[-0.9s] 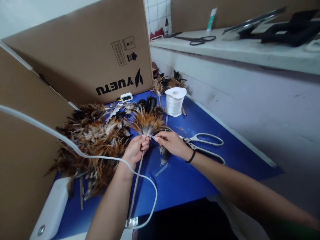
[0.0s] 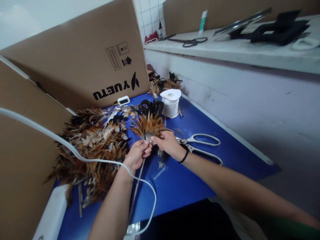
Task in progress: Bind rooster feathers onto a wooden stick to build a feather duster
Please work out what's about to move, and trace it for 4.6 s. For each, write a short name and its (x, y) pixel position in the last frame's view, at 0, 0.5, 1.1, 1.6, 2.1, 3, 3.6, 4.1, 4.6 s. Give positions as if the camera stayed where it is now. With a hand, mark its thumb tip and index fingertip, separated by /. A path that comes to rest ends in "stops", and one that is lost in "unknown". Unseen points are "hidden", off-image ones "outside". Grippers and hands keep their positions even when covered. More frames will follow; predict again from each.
feather duster on wooden stick: (149, 135) (149, 133) (148, 135) (129, 129) (110, 120) (130, 131) (137, 135) stops
left hand: (151, 140)/(152, 146) (152, 139)/(154, 146) (154, 141)/(152, 148) (135, 132)/(133, 140) (118, 124)/(115, 129) (133, 137)/(134, 139) (138, 142)/(137, 148) (141, 142)/(140, 149) (141, 143)/(141, 150)
right hand: (151, 137)/(154, 142) (152, 139)/(155, 143) (151, 140)/(154, 145) (155, 146)/(150, 144) (143, 159)/(140, 162) (148, 130)/(144, 131) (147, 134)/(145, 137) (149, 135)/(147, 139) (148, 138)/(147, 141)

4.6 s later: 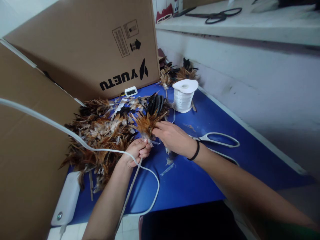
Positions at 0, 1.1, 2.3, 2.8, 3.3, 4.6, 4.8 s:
feather duster on wooden stick: (147, 132) (140, 130) hidden hidden (145, 127) (152, 133) (153, 134)
single brown feather: hidden hidden hidden hidden (83, 138) (162, 129) (163, 129)
left hand: (149, 140)/(149, 147) (142, 137)/(144, 138) unknown
right hand: (157, 134)/(156, 137) (158, 139)/(156, 137) (99, 172)/(97, 178) (90, 177)/(94, 178) (83, 141)/(89, 138) (163, 134)/(159, 136) (163, 136)/(159, 138)

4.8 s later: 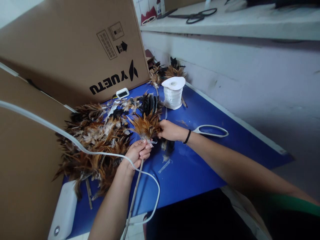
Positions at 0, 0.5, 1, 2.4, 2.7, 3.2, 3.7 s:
feather duster on wooden stick: (147, 133) (148, 133) (148, 134) (138, 130) (138, 131) (141, 132) (145, 133)
left hand: (148, 141)/(150, 144) (149, 142)/(152, 143) (150, 142)/(151, 146) (141, 137)/(141, 142) (142, 138)/(144, 142) (144, 139)/(147, 144) (148, 142)/(151, 146)
right hand: (158, 134)/(154, 136) (154, 135)/(153, 136) (157, 136)/(154, 136) (154, 133)/(152, 131) (147, 140)/(146, 139) (147, 139)/(151, 142) (149, 142)/(148, 140)

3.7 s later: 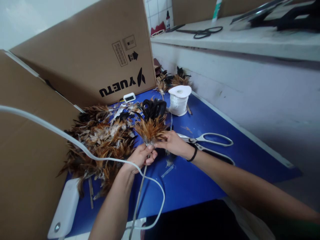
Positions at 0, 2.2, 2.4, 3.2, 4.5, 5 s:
feather duster on wooden stick: (150, 137) (149, 135) (162, 142) (182, 162) (155, 127) (152, 134)
left hand: (154, 145)/(156, 150) (150, 145)/(150, 152) (160, 155)/(156, 169) (169, 181)/(162, 186) (155, 151)/(153, 157) (154, 144)/(153, 153)
right hand: (154, 145)/(154, 143) (160, 141)/(158, 147) unknown

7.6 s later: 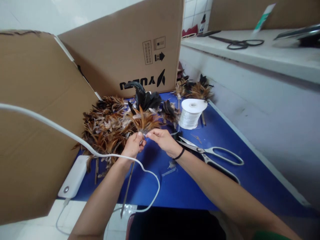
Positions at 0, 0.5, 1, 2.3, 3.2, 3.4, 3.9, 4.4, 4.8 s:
feather duster on wooden stick: (142, 125) (145, 127) (148, 130) (152, 135) (173, 163) (163, 151) (154, 123) (128, 127) (117, 111)
left hand: (143, 131)/(144, 138) (146, 133)/(146, 140) (148, 135)/(147, 142) (147, 144)/(154, 148) (154, 166)/(145, 171) (151, 153)/(147, 156) (142, 135)/(143, 141) (121, 133)/(119, 136) (112, 122)/(109, 126)
right hand: (147, 134)/(146, 138) (152, 136)/(151, 139) (152, 138)/(155, 143) (152, 141)/(149, 146) (145, 139)/(149, 141) (151, 141)/(152, 143) (149, 132)/(151, 133) (155, 124)/(153, 124) (149, 141)/(148, 146)

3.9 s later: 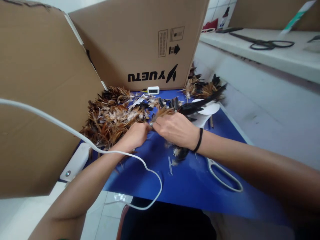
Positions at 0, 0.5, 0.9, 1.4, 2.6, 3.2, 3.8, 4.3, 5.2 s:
feather duster on wooden stick: (162, 119) (135, 120) (125, 102) (150, 101) (163, 117) (160, 116) (165, 117) (165, 117) (154, 114)
white ribbon spool: (204, 112) (204, 112) (204, 112) (204, 112) (204, 112) (204, 112) (204, 112) (204, 112) (199, 119)
left hand: (148, 130)/(148, 135) (127, 125)/(124, 127) (119, 113)/(115, 116) (143, 112)/(138, 114) (155, 126)/(154, 134) (152, 126)/(151, 132) (155, 131)/(153, 133) (156, 132)/(153, 134) (148, 123)/(147, 132)
right hand: (157, 127)/(158, 128) (164, 119)/(161, 119) (156, 136)/(154, 141) (154, 121)/(149, 119) (158, 126)/(157, 127) (158, 134)/(158, 132) (162, 126)/(162, 126) (162, 128)/(162, 130) (192, 119)/(204, 102)

